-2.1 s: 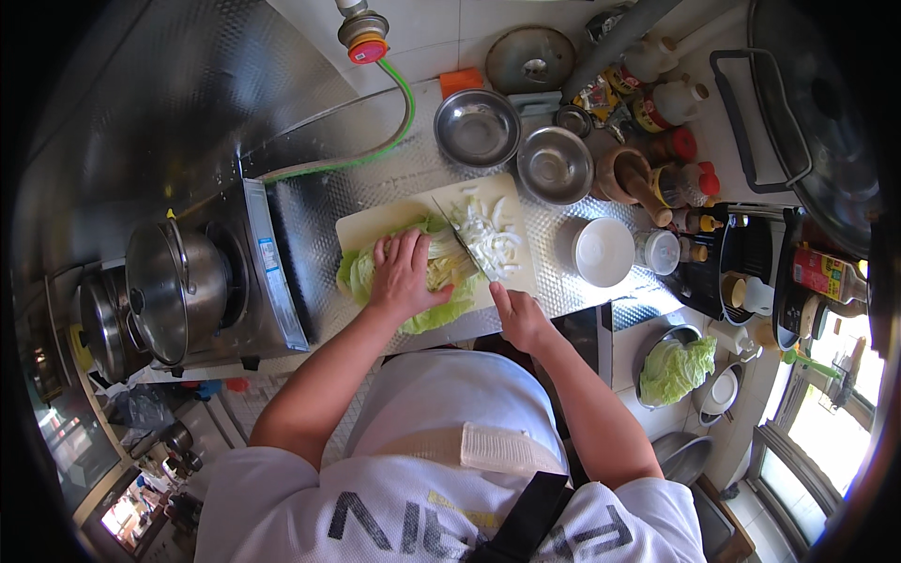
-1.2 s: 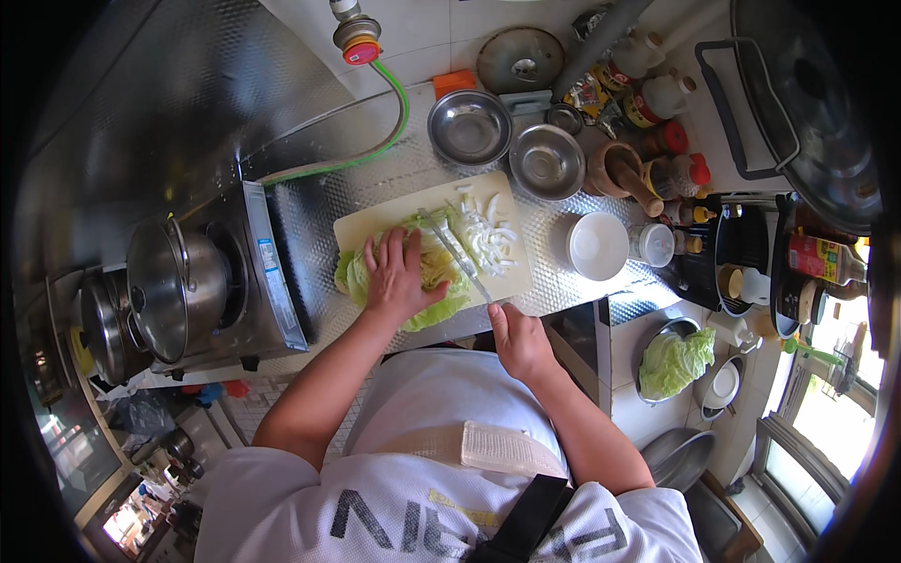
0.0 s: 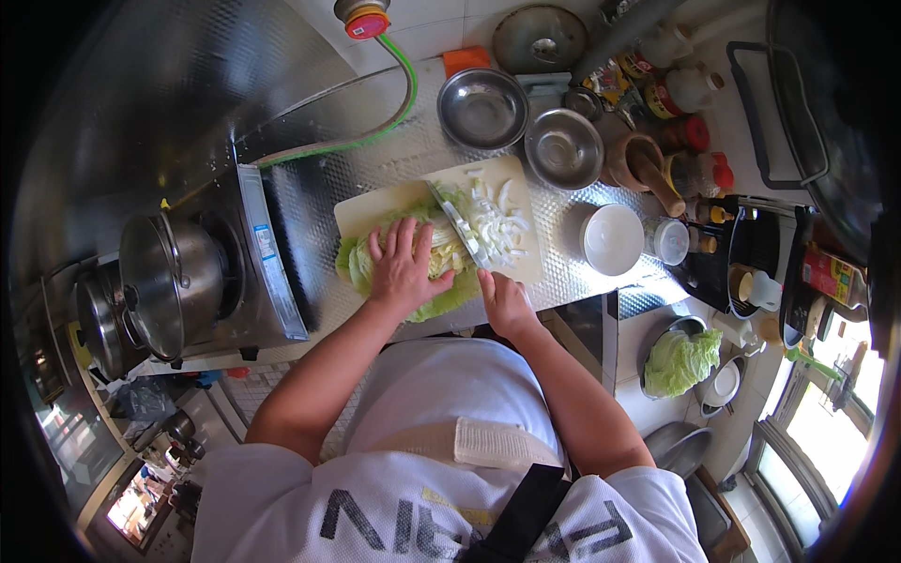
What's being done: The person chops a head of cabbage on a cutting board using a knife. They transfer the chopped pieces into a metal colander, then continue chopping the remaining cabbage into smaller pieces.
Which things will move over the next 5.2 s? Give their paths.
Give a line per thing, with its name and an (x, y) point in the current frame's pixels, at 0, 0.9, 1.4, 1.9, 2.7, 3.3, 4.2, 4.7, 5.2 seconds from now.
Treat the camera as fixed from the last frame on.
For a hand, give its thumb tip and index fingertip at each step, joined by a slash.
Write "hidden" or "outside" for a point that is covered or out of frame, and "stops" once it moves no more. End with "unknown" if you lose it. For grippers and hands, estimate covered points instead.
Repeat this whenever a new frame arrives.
steel kitchen cleaver: (463, 232) (479, 261) (472, 241) (459, 234) (470, 269) (463, 261) (463, 240) stops
right hand: (478, 272)/(487, 290) (502, 310)/(508, 331) (472, 284)/(469, 286) (467, 279)/(472, 276) (495, 314)/(505, 329) (490, 312)/(502, 328) (484, 280)/(491, 296) (493, 282)/(498, 299) (492, 283)/(498, 303)

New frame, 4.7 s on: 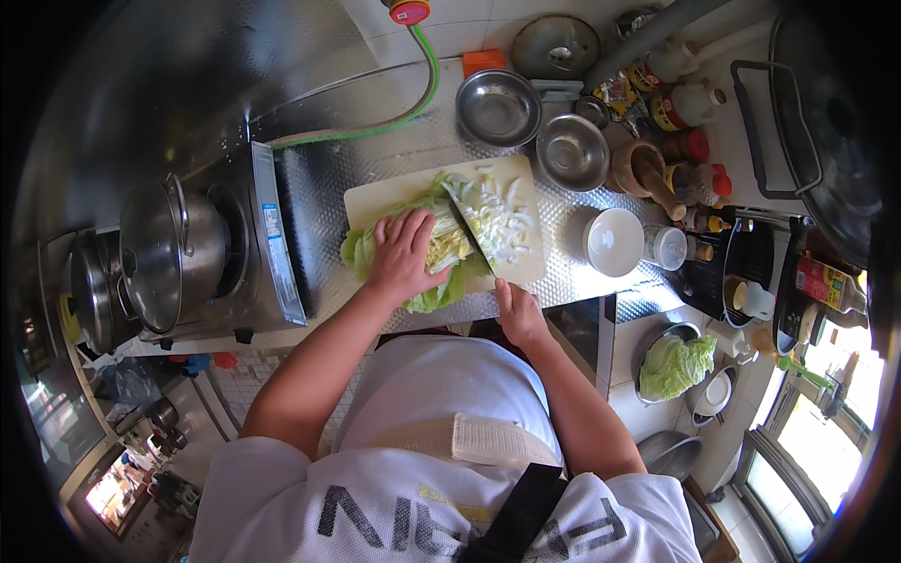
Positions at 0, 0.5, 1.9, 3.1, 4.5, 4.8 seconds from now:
steel kitchen cleaver: (474, 239) (475, 230) (460, 240) (461, 254) (477, 234) (455, 255)
right hand: (496, 279)/(499, 297) (497, 277)/(501, 298) (481, 281)/(485, 299) (481, 297)/(489, 320) (499, 283)/(499, 308) (475, 298)/(481, 323)

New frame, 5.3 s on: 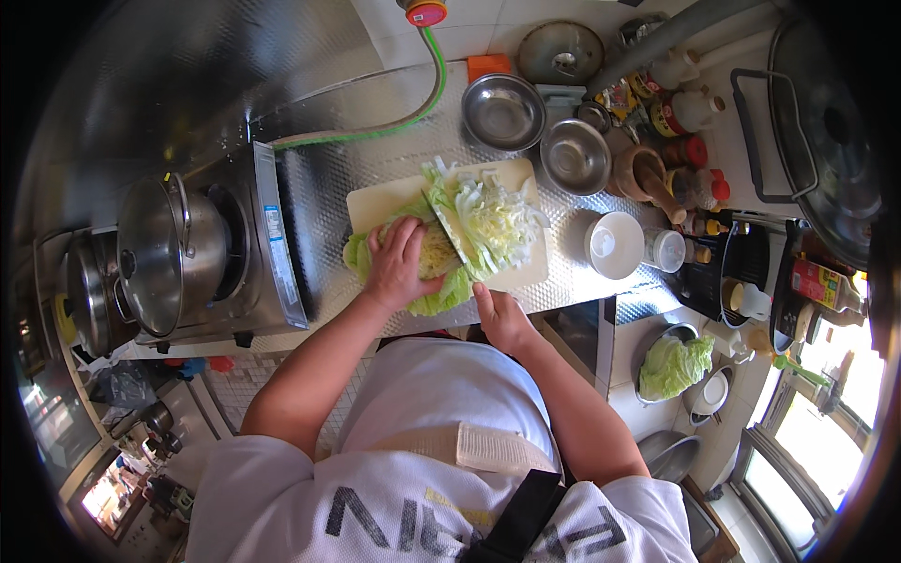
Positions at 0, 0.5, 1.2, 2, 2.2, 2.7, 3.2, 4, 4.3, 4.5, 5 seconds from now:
steel kitchen cleaver: (455, 243) (447, 242) (469, 248) (456, 233) (459, 217) (469, 219) (468, 211) (443, 185) (467, 219) (465, 231) (490, 258)
head of napa cabbage: (405, 258) (404, 260) (410, 258) (407, 257) (407, 255) (410, 259) (406, 246) (418, 243) (431, 252) (417, 247) (417, 254)
left hand: (440, 275)/(424, 225) (438, 279)/(425, 229) (436, 279)/(408, 214) (435, 276)/(408, 217) (433, 267)/(410, 215) (406, 212)/(410, 217) (408, 202)/(420, 219) (424, 269)/(407, 213) (453, 279)/(427, 236) (442, 278)/(425, 242) (434, 293)/(389, 224)
right hand: (477, 284)/(479, 306) (465, 276)/(469, 298) (490, 290)/(492, 317) (457, 286)/(469, 288) (443, 279)/(459, 275) (443, 285)/(462, 268) (440, 268)/(455, 258) (437, 251)/(449, 221) (462, 286)/(472, 282) (464, 286)/(472, 280) (488, 301)/(503, 309)

